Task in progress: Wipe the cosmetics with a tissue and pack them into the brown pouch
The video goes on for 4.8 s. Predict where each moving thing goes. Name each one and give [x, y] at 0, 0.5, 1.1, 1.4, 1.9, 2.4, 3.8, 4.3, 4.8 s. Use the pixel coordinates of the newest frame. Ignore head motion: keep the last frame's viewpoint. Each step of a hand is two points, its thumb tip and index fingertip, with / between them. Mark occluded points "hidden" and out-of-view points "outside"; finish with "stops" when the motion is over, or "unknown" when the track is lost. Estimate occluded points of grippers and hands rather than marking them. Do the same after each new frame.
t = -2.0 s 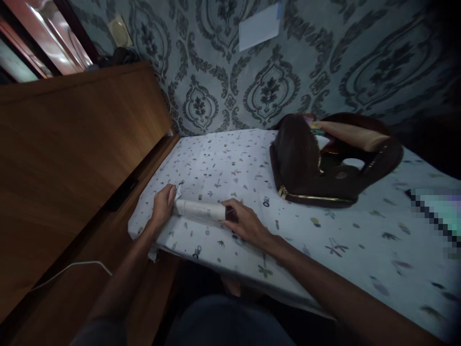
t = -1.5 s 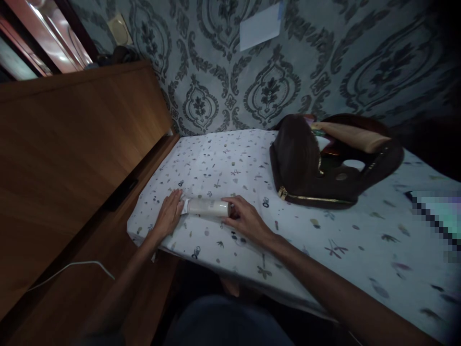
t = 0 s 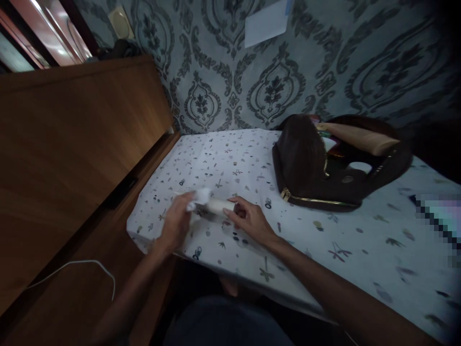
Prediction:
cream cosmetic tube: [213, 206] [209, 203] [211, 199] [216, 201] [214, 189] [217, 175] [249, 189] [273, 199] [399, 210]
white tissue: [200, 198] [187, 187] [225, 203] [196, 190] [228, 196] [212, 182] [217, 199] [230, 185] [305, 168]
left hand: [189, 208]/[198, 196] [180, 195]/[186, 184] [210, 212]/[220, 193] [189, 202]/[193, 184] [214, 207]/[225, 187] [213, 178]/[209, 171] [231, 197]/[228, 199] [241, 174]/[237, 171] [332, 157]/[314, 155]
right hand: [226, 211]/[225, 205] [225, 209]/[227, 210] [230, 201]/[234, 214] [226, 207]/[236, 213] [232, 203]/[236, 208] [232, 201]/[231, 204] [243, 196]/[246, 190] [281, 211]/[271, 184] [415, 213]/[390, 175]

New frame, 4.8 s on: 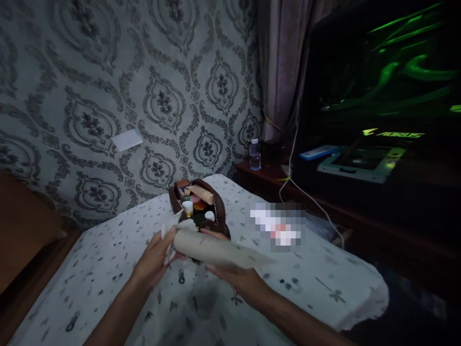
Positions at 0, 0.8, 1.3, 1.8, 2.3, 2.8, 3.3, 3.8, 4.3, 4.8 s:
cream cosmetic tube: [216, 252] [229, 207] [214, 203] [197, 200] [195, 203] [198, 206] [198, 205] [196, 204] stops
white tissue: [171, 240] [188, 200] [188, 207] [186, 208] [184, 208] [186, 203] [188, 205] [185, 204] stops
brown leather pouch: [200, 211] [201, 223] stops
left hand: [179, 227]/[176, 224] [187, 197]/[190, 200] [189, 205]/[192, 204] [185, 207]/[188, 206] [182, 206]/[184, 207] [182, 197]/[189, 188] [187, 198]/[197, 191] [191, 194]/[194, 191] [193, 195]/[194, 189] [184, 186]/[189, 187]
right hand: [205, 264]/[200, 232] [230, 209]/[225, 207] [213, 201]/[214, 199] [190, 199]/[196, 191] [186, 198]/[193, 195] [191, 193]/[195, 192] [209, 205]/[209, 212] [204, 229]/[202, 215] [206, 232]/[209, 229] [207, 202]/[203, 194]

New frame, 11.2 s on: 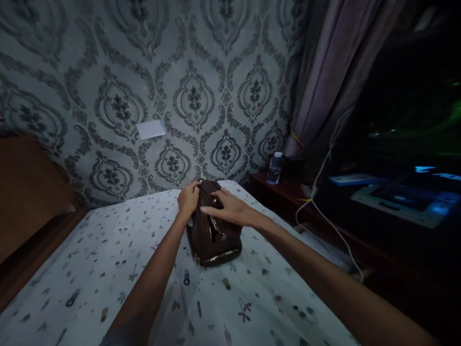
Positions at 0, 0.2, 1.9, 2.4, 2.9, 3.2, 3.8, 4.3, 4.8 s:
right hand: [200, 209]/[208, 195] [195, 224]/[207, 194] [199, 223]/[208, 193] unknown

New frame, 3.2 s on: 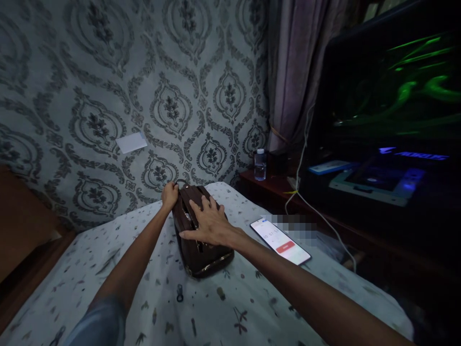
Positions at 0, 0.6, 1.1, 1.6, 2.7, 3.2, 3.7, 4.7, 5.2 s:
left hand: [177, 185]/[178, 187] [188, 183]/[185, 185] [193, 180]/[191, 180] [192, 174]/[191, 179] unknown

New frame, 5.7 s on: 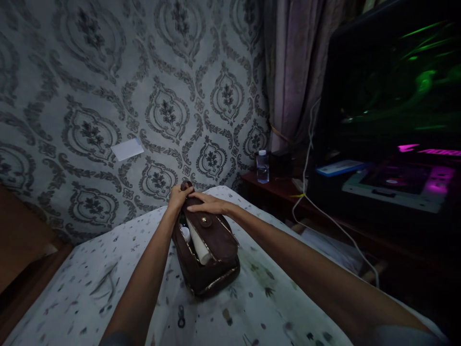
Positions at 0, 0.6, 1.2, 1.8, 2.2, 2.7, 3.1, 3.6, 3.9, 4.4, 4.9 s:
cream cosmetic tube: [198, 242] [198, 242] [193, 227] [192, 224] [193, 229] [193, 229] [200, 229] [192, 229] [191, 227] [196, 234] [201, 242]
left hand: [192, 187]/[190, 191] [188, 198]/[196, 193] [181, 180]/[184, 178] [178, 176]/[179, 175] [177, 176]/[179, 174] [179, 176]/[180, 175] [182, 183]/[184, 182] [180, 188]/[184, 185] [182, 193]/[185, 192] [186, 228]/[199, 215] [192, 230]/[199, 216]
right hand: [190, 207]/[186, 196] [208, 198]/[198, 193] [210, 266]/[191, 245] [212, 271]/[193, 250] [211, 263]/[196, 248] [185, 228]/[190, 218] [186, 211]/[187, 210] [194, 250]/[188, 224] [193, 249]/[185, 226] [206, 250]/[199, 224] [218, 212]/[202, 211]

